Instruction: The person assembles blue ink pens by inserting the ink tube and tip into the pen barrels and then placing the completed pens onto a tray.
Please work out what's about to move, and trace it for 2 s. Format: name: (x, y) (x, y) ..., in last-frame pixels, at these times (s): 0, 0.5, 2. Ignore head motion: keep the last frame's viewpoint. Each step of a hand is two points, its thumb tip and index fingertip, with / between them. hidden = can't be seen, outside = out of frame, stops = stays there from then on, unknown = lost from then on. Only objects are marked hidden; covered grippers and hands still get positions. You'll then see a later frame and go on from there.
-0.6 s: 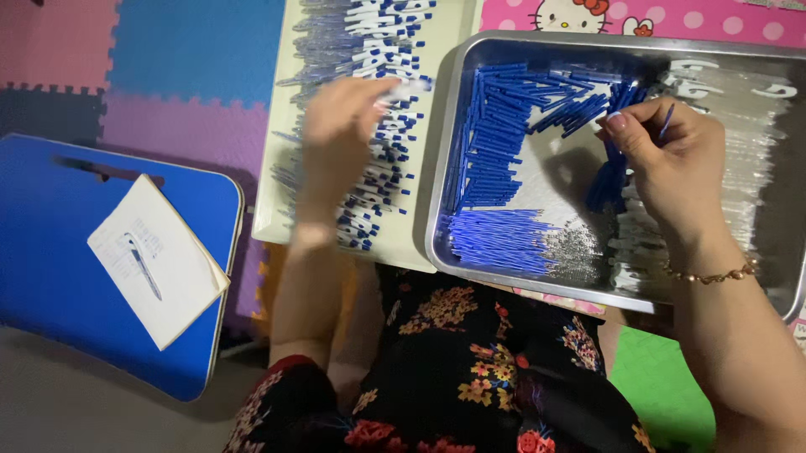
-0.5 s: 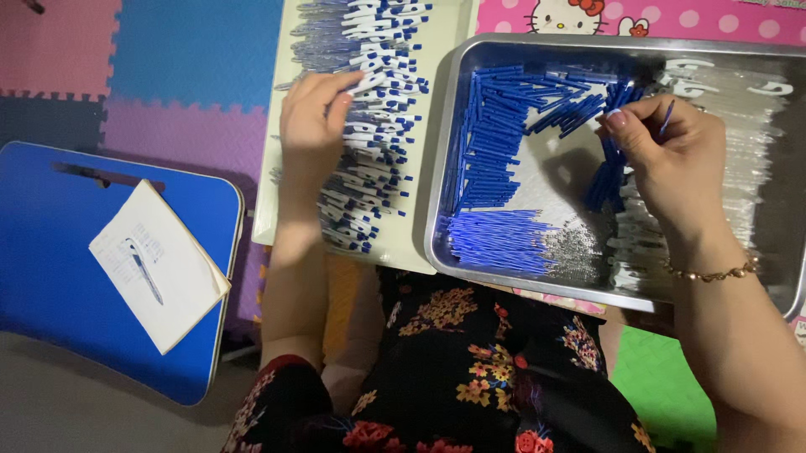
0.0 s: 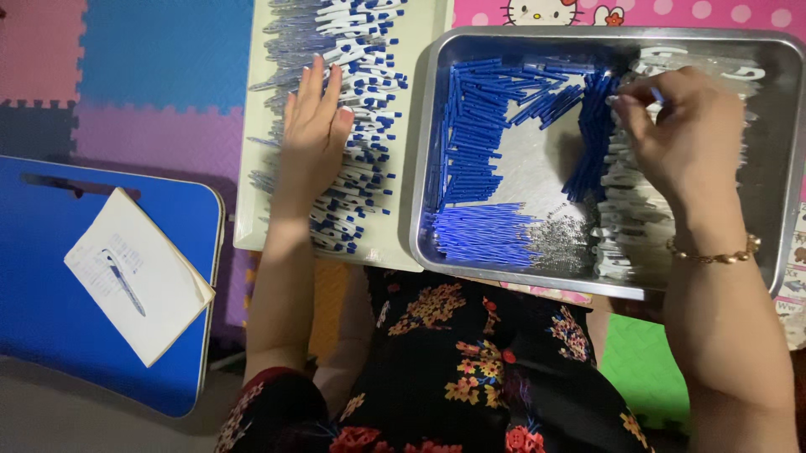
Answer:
thin blue ink tube: (656, 96) hidden (602, 148)
left hand: (343, 111)/(337, 66) (532, 176)/(549, 136) (489, 137)/(499, 110)
right hand: (620, 100)/(624, 97) (610, 129)/(641, 114) (559, 174)/(534, 158)

